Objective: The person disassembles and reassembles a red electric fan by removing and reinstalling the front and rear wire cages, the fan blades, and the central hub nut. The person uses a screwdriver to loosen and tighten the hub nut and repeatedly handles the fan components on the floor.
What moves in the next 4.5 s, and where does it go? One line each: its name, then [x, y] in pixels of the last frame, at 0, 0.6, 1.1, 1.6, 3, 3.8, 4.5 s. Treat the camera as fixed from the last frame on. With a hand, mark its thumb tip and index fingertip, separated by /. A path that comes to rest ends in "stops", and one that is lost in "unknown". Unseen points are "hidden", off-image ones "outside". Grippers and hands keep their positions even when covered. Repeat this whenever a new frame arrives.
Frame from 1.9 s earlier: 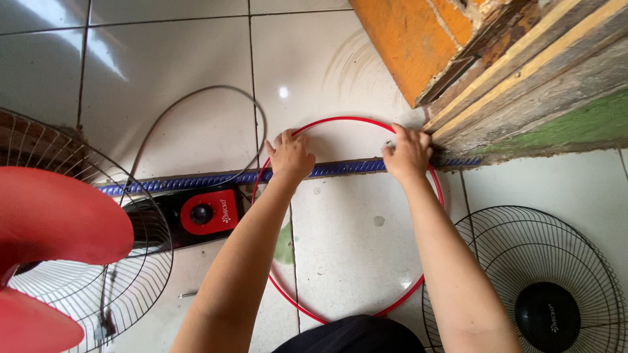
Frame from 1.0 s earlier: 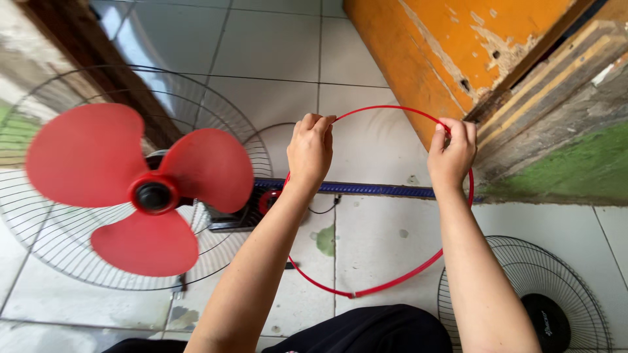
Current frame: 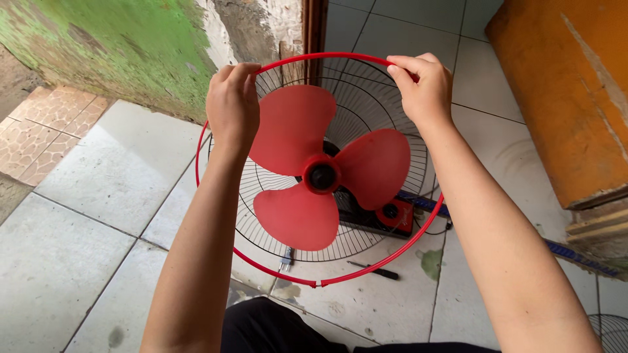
red plastic rim ring: [324, 169] [324, 161] [327, 163] [327, 163] [326, 153] [330, 140] [310, 141]
left hand: [252, 75]/[256, 70] [246, 74]/[249, 68] [247, 79]/[250, 71] [237, 90]/[239, 81] [213, 177]/[212, 170] [240, 215]/[231, 210] [237, 216]/[229, 210]
right hand: [392, 68]/[391, 59] [377, 62]/[375, 54] [383, 71]/[374, 59] [399, 82]/[393, 71] [421, 106]/[412, 103] [430, 126]/[424, 112] [426, 150]/[421, 138]

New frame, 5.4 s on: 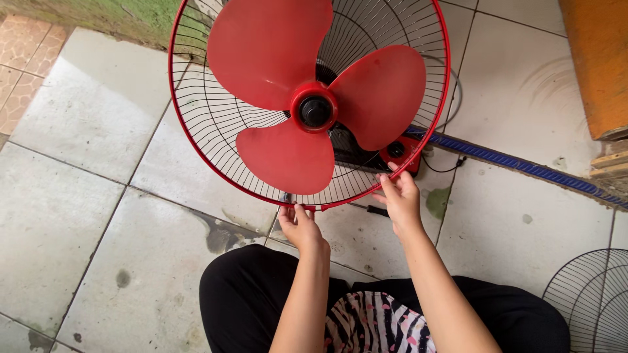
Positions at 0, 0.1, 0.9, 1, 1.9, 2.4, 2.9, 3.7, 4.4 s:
red plastic rim ring: [309, 71] [311, 71] [303, 71] [299, 72] [302, 97] stops
black wire front fan cage: [599, 309] [599, 309] [599, 309] [599, 309] [599, 309] [599, 309] outside outside [541, 147]
left hand: [296, 205]/[289, 203] [299, 205]/[291, 202] [312, 197]/[261, 206] [327, 198]/[277, 198] outside outside [627, 267]/[589, 233] [619, 230]/[614, 200] [411, 168]/[351, 133]
right hand: [385, 176]/[389, 164] [380, 181]/[386, 169] [387, 184]/[389, 176] [392, 184]/[396, 174] outside outside outside outside outside

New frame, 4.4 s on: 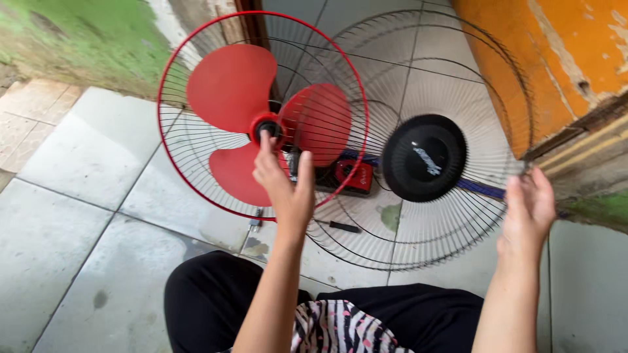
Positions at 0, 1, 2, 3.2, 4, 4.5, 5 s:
red plastic rim ring: [263, 116] [263, 116] [263, 116] [263, 116] [269, 128] [278, 131] [279, 132]
black wire front fan cage: [417, 150] [274, 132] [270, 134] [266, 140] [272, 145] [271, 147] [270, 150]
left hand: [307, 157]/[264, 134] [182, 159]/[154, 152] [179, 162]/[159, 153] [183, 164]/[167, 158] [173, 161]/[147, 154] [215, 21]/[209, 40] [215, 27]/[212, 43]
right hand: [514, 181]/[533, 168] [338, 119]/[360, 97] [333, 123]/[356, 101] [341, 115]/[353, 103] [342, 102]/[346, 102] [344, 104]/[350, 101] [345, 109]/[352, 105]

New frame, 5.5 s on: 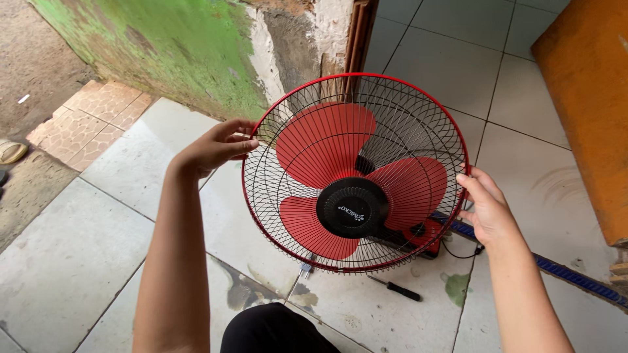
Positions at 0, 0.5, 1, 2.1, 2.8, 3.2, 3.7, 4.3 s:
red plastic rim ring: [355, 172] [359, 170] [363, 154] [362, 142] stops
black wire front fan cage: [353, 196] [356, 195] [358, 184] [358, 175] stops
black-handled screwdriver: [397, 288] [397, 288] [397, 288] [394, 272] [380, 264] stops
left hand: [255, 143]/[259, 131] [253, 166]/[252, 144] [264, 212]/[259, 196] [333, 264]/[325, 256] [337, 259]/[337, 252] [338, 261]/[338, 253] [340, 260]/[340, 254] [342, 257]/[343, 252]
right hand: [461, 177]/[458, 169] [466, 179]/[463, 171] [454, 194]/[458, 181] [397, 287]/[402, 269] [389, 273]/[385, 261] [388, 271]/[384, 260] [388, 273]/[384, 261] [389, 268]/[393, 257]

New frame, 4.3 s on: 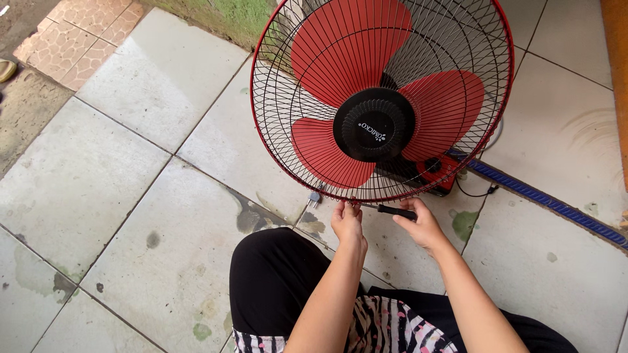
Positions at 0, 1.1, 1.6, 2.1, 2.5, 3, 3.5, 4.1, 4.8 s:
right hand: [394, 214]/[400, 204] [406, 203]/[403, 221] [403, 214]/[404, 203] [406, 215]/[412, 202] [410, 211]/[412, 200] [407, 213]/[409, 203] [410, 210]/[408, 208] [406, 214]/[407, 205] [399, 217]/[399, 205]

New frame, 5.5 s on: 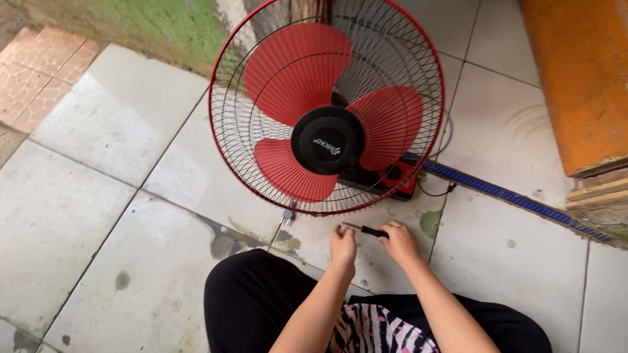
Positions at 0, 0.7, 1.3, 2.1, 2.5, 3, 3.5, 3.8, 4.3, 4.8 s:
red plastic rim ring: [327, 101] [327, 101] [337, 118] [339, 118] [343, 121] [347, 121] [345, 128] stops
black wire front fan cage: [328, 129] [328, 129] [341, 141] [342, 140] [344, 142] [350, 141] [344, 144] stops
black-handled screwdriver: [367, 230] [383, 240] stops
left hand: [352, 227]/[343, 222] [456, 111]/[448, 96] [451, 112]/[444, 89] [454, 112]/[440, 96] [453, 115]/[442, 98] [456, 109]/[455, 89] [437, 87]/[416, 48] [443, 85]/[412, 51] [436, 86]/[410, 50] [437, 86]/[417, 44]
right hand: [381, 239]/[380, 229] [461, 114]/[456, 110] [449, 113]/[441, 110] [454, 109]/[440, 109] [456, 106]/[443, 109] [450, 66]/[443, 59] [444, 62]/[439, 60] [444, 58]/[439, 58] [443, 59]/[435, 61] [437, 51]/[426, 49]

